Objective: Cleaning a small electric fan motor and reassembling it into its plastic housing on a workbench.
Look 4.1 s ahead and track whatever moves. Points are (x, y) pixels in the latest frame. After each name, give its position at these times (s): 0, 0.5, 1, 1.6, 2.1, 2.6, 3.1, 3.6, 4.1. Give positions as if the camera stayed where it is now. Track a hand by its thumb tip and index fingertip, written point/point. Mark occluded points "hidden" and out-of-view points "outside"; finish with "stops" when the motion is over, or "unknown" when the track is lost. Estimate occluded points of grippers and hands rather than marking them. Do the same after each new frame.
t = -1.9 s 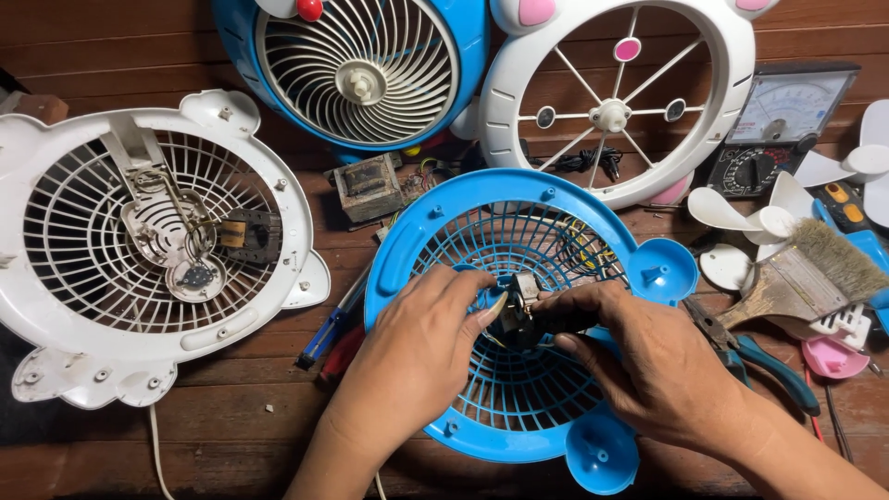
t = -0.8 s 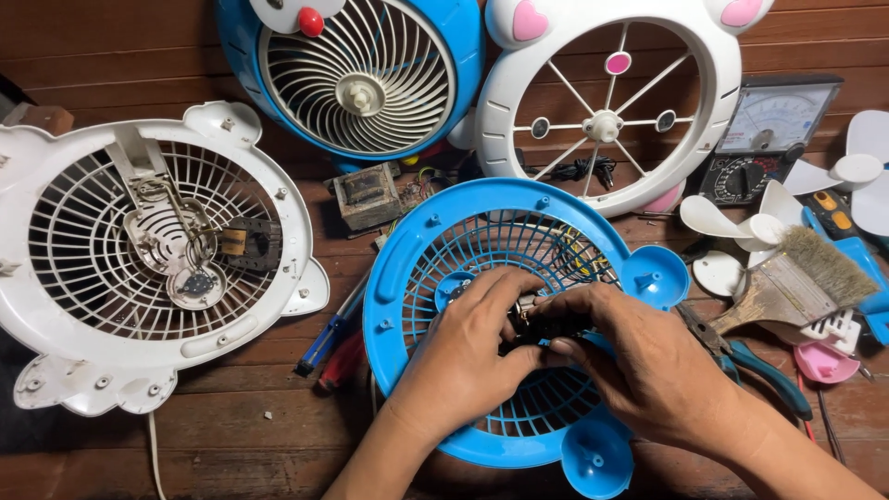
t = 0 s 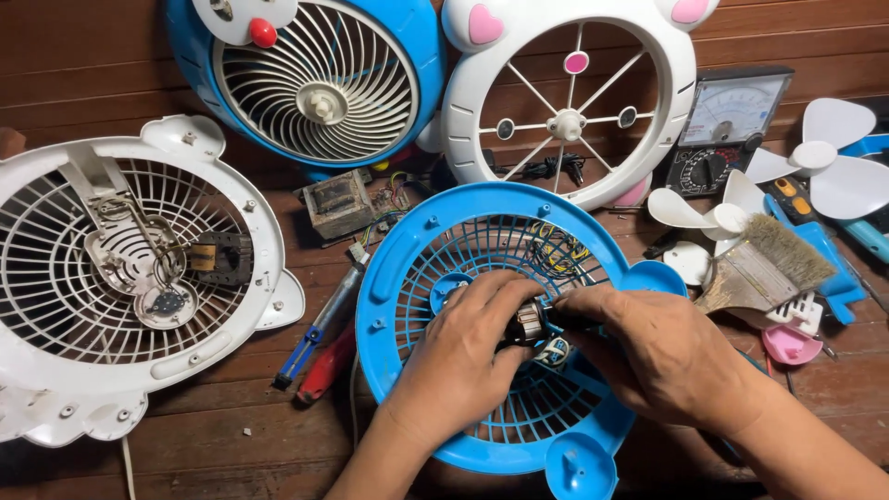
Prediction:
blue plastic fan housing with grille: (497, 326) (520, 324) (516, 328) (517, 328) (520, 335) stops
small metal fan motor: (532, 322) (552, 320) (543, 329) (542, 321) (550, 324) (549, 326) (538, 338) stops
left hand: (521, 353)/(539, 290) (541, 351)/(562, 291) (549, 361)/(558, 301) (551, 341)/(557, 316) (554, 336)/(560, 326) (536, 338)/(552, 330) (507, 286)/(501, 266) (500, 307)/(522, 293) (501, 323)/(516, 304)
right hand: (576, 341)/(563, 305) (588, 336)/(579, 305) (564, 335)/(574, 294) (543, 340)/(560, 317) (602, 361)/(570, 303) (560, 349)/(562, 308) (536, 376)/(566, 314) stops

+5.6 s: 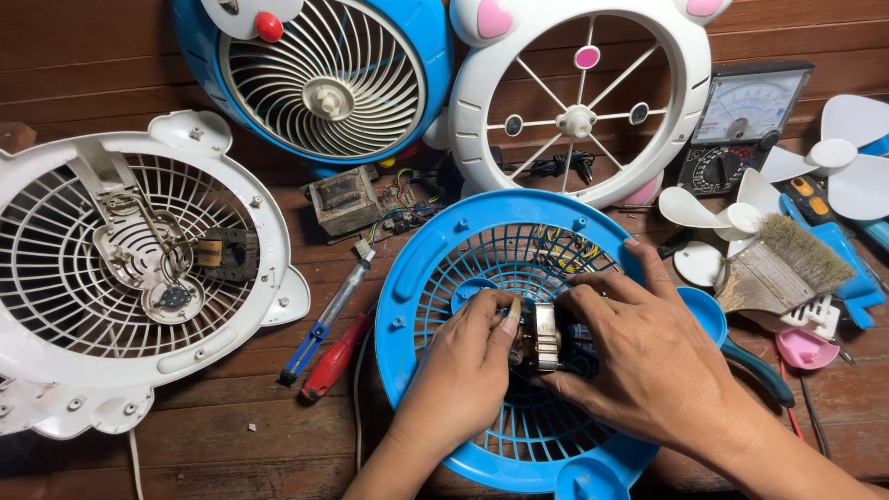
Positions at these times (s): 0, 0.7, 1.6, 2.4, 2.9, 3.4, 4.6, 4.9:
left hand: (509, 318)/(518, 309) (517, 322)/(521, 311) (516, 315)/(518, 307) (536, 321)/(525, 317) (521, 384)/(533, 292) (557, 403)/(534, 288) (506, 369)/(527, 289) (514, 378)/(528, 291)
right hand: (540, 377)/(569, 317) (534, 375)/(569, 318) (534, 379)/(573, 321) (535, 383)/(573, 323) (545, 382)/(569, 323) (563, 380)/(541, 302) (537, 367)/(552, 329) (538, 368)/(548, 307)

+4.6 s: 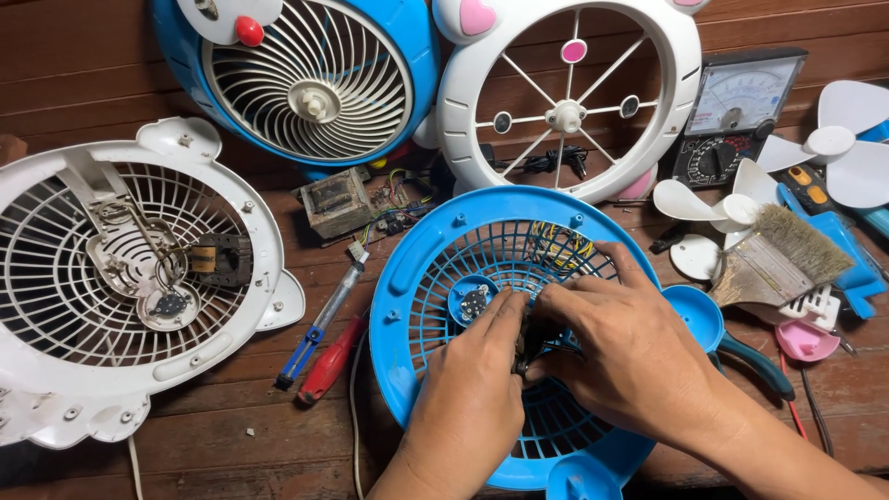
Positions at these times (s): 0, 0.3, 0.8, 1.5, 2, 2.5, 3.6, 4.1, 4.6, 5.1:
small metal fan motor: (529, 342) (528, 342) (525, 339) (526, 338) (538, 341) (535, 335) (515, 335) (513, 327) (508, 327) (508, 332)
left hand: (501, 369)/(521, 287) (510, 378)/(522, 290) (530, 380)/(521, 290) (542, 388)/(522, 269) (519, 376)/(518, 267) (526, 391)/(529, 271) (554, 373)/(530, 293) (542, 367)/(525, 291) (531, 370)/(518, 291) (533, 372)/(519, 296)
right hand: (533, 366)/(546, 328) (533, 367)/(541, 305) (541, 370)/(558, 302) (555, 361)/(549, 301) (571, 363)/(560, 301) (574, 358)/(554, 302) (647, 320)/(675, 247) (699, 367)/(710, 342) (691, 373)/(698, 352) (660, 358)/(678, 362)

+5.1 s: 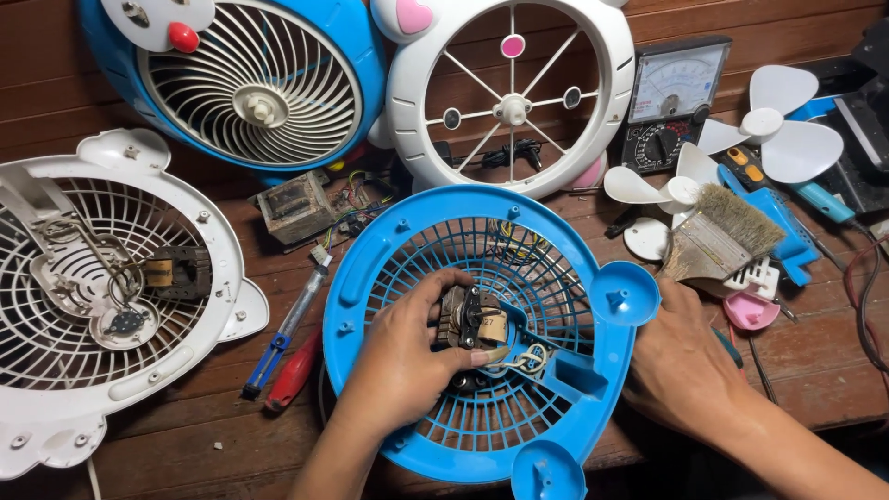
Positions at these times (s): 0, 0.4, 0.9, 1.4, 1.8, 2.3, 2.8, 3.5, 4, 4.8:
thin metal screwdriver: hidden hidden (677, 270) (549, 288) (546, 291) (533, 305) (526, 304) (530, 304) (531, 304) (532, 340)
left hand: (494, 357)/(478, 285) (488, 359)/(477, 285) (492, 358)/(482, 282) (484, 360)/(476, 280) (483, 361)/(479, 282) (485, 369)/(485, 285) (475, 370)/(469, 270) (481, 369)/(476, 275) (486, 369)/(493, 289) (492, 359)/(481, 285)
right hand: (619, 336)/(635, 339) (623, 361)/(627, 318) (673, 289)/(718, 222) (549, 299)/(565, 280) (545, 303)/(562, 284) (528, 292)/(583, 325) (519, 300)/(581, 314) (523, 307)/(546, 300) (525, 304)/(554, 303) (526, 351)/(541, 340)

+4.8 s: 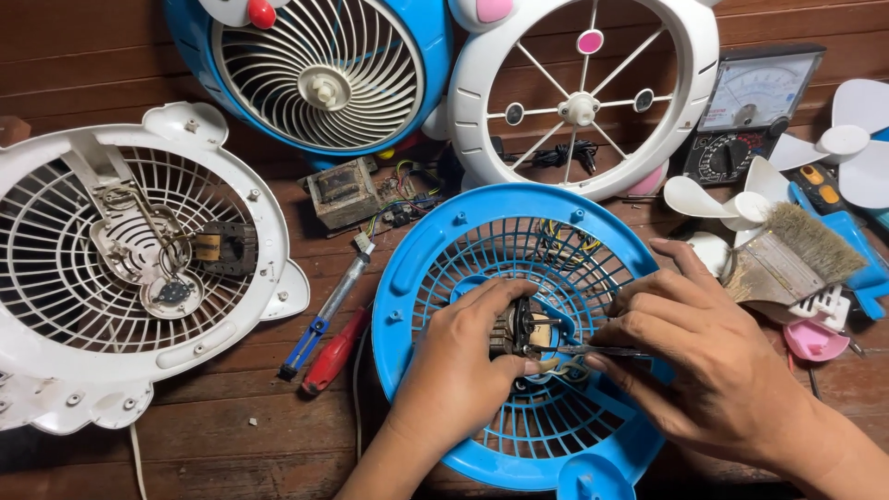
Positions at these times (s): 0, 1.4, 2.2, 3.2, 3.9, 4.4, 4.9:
small metal fan motor: (520, 329) (528, 336) (526, 335) (544, 327) (562, 327) (574, 312) (579, 311)
thin metal screwdriver: (594, 351) (588, 358) (591, 359) (576, 318) (586, 304) (604, 299) (617, 302)
left hand: (540, 365)/(534, 288) (549, 378)/(542, 284) (549, 373)/(539, 283) (563, 373)/(530, 230) (556, 367)/(519, 218) (501, 344)/(518, 244) (490, 374)/(488, 372)
right hand: (588, 363)/(603, 352) (584, 354)/(631, 370) (589, 368)/(611, 361) (552, 398)/(567, 302) (575, 377)/(565, 289) (587, 356)/(573, 277) (601, 355)/(598, 283)

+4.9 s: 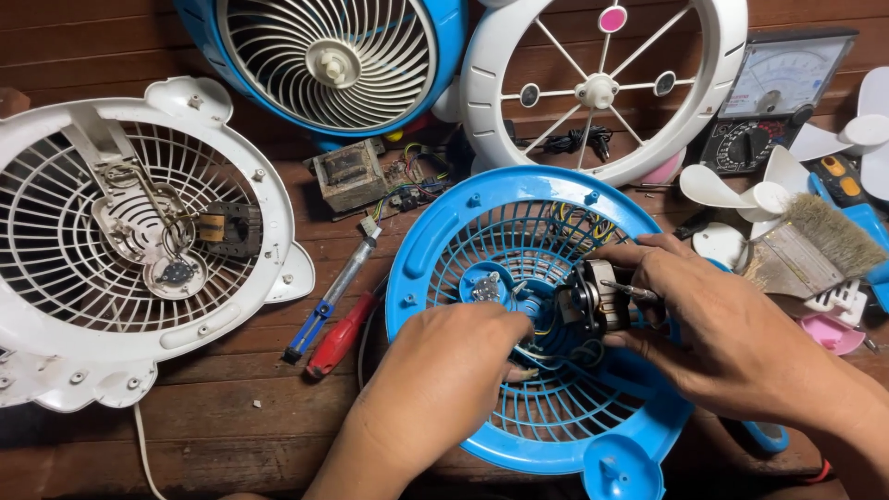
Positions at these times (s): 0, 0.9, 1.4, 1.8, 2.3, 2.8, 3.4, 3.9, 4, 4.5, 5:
small metal fan motor: (593, 300) (592, 301) (594, 303) (595, 302) (592, 301) (589, 298) (587, 302) (587, 300) (586, 301) (576, 310) (577, 311)
thin metal screwdriver: (633, 292) (632, 296) (634, 302) (635, 303) (635, 306) (630, 302) (625, 307) (625, 308) (623, 310) (623, 313) (621, 317)
small black motor bearing bracket: hidden hidden hidden (514, 331) (552, 280) (550, 289) (555, 299) (564, 299) (564, 300) (551, 297) (554, 300)
left hand: (499, 362)/(497, 360) (471, 371)/(499, 371) (480, 385)/(488, 389) (507, 346)/(545, 311) (541, 298)/(550, 255) (545, 306)/(553, 257) (548, 309)/(556, 263) (557, 311)/(567, 261) (554, 299)/(565, 263) (562, 309)/(565, 266) (561, 305)/(565, 272)
right hand: (614, 345)/(613, 272) (608, 347)/(604, 279) (609, 348)/(654, 320) (612, 350)/(653, 323) (602, 350)/(645, 320) (603, 346)/(643, 317) (598, 343)/(636, 318) (604, 339)/(636, 317) (607, 338)/(634, 318) (599, 349)/(644, 330) (597, 349)/(642, 331)

